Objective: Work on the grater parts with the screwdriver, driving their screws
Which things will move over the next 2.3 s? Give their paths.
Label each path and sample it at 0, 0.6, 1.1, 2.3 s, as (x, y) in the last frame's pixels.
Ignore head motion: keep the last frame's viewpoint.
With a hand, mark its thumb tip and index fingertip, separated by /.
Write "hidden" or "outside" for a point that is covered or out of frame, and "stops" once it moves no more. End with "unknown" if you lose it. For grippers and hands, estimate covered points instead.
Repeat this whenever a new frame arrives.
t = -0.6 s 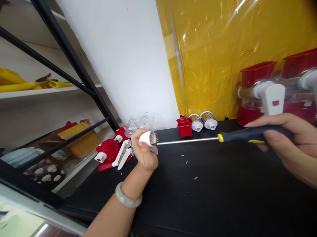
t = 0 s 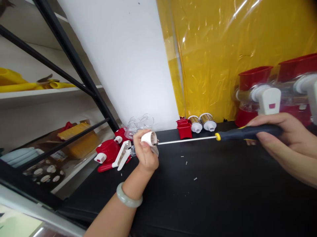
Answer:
right hand: (256, 134)/(252, 126) (256, 137)/(256, 119) (252, 140)/(259, 119) (253, 131)/(249, 127)

